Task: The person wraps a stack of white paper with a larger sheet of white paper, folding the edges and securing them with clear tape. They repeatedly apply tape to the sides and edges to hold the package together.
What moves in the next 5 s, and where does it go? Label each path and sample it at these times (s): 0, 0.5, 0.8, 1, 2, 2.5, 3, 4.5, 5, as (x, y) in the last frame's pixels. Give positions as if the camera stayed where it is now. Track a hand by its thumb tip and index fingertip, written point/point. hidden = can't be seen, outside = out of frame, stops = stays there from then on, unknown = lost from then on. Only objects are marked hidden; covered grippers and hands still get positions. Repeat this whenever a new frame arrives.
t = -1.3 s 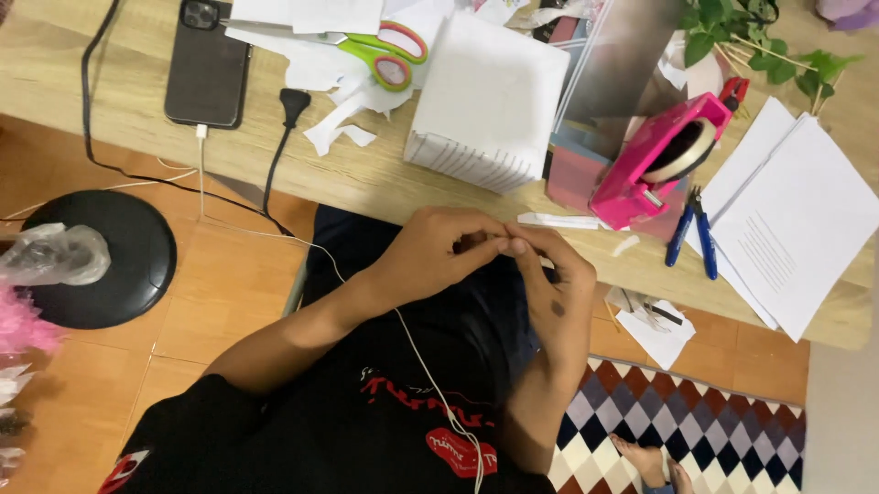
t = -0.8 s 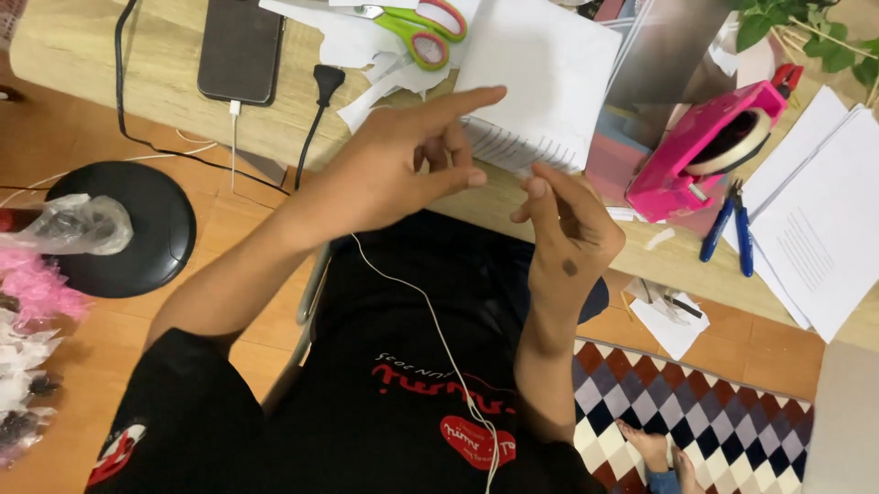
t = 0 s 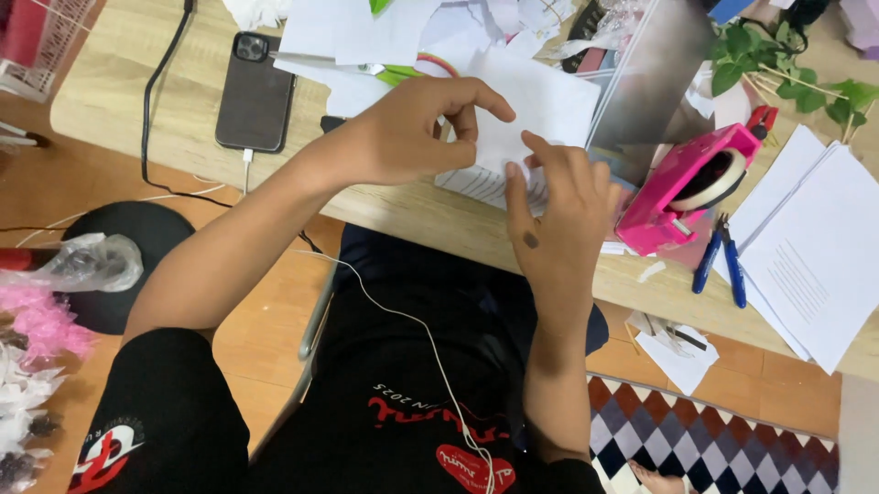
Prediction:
strip of clear tape: (519, 130) (533, 132) (528, 153) (524, 169) (493, 169) (496, 171) (487, 173) hidden hidden
left hand: (469, 149)/(509, 124) (533, 118)/(554, 102) (507, 145)/(551, 142) (509, 154)/(544, 151) (463, 148)/(461, 134) (466, 156)/(463, 149) (452, 162)/(454, 137) (476, 197)/(515, 167) (471, 209)/(479, 179)
right hand: (513, 163)/(520, 138) (522, 170)/(521, 146) (575, 165)/(520, 152) (556, 170)/(544, 167) (514, 179)/(518, 197) (515, 180)/(518, 195) (518, 183)/(521, 198) (526, 176)/(574, 157) (528, 197)/(561, 177)

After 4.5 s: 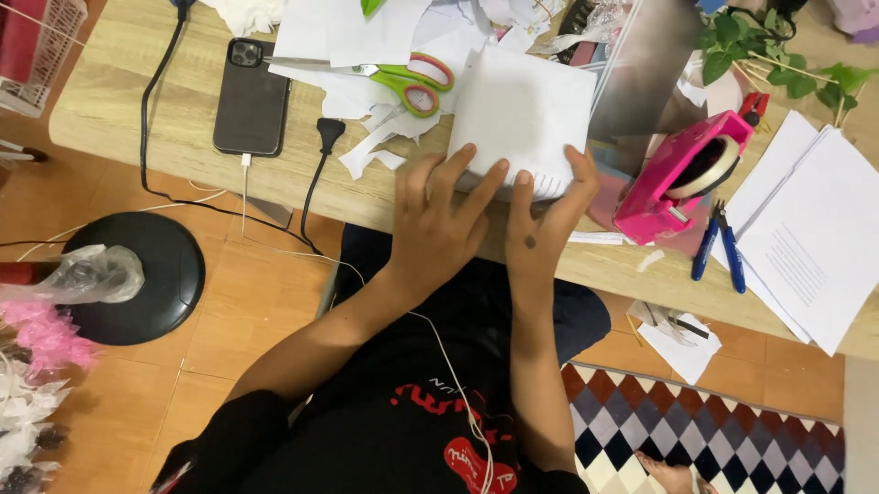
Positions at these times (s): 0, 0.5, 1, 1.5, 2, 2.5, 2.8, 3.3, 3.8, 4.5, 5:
white paper-wrapped package: (522, 121) (525, 131) (555, 204) (546, 170) (533, 181) (485, 184) (482, 174) stops
strip of clear tape: hidden hidden hidden hidden hidden hidden hidden hidden (687, 219) (670, 258) (580, 201)
left hand: (475, 194)/(512, 163) (470, 206)/(476, 176) (475, 255)/(485, 160) (461, 242)/(456, 185) (479, 245)/(450, 195) (464, 139)/(456, 80) (542, 272)/(547, 256) (704, 194)/(705, 163) (676, 248)/(698, 224) (620, 306)/(682, 256) (534, 235)/(590, 209)
right hand: (523, 172)/(570, 151) (526, 192)/(558, 171) (621, 334)/(607, 259) (561, 274)/(612, 245) (543, 278)/(577, 256) (544, 261)/(550, 229) (671, 260)/(668, 252) (677, 235)/(688, 225) (664, 226)/(686, 223) (706, 291)/(682, 247) (579, 204)/(583, 212)

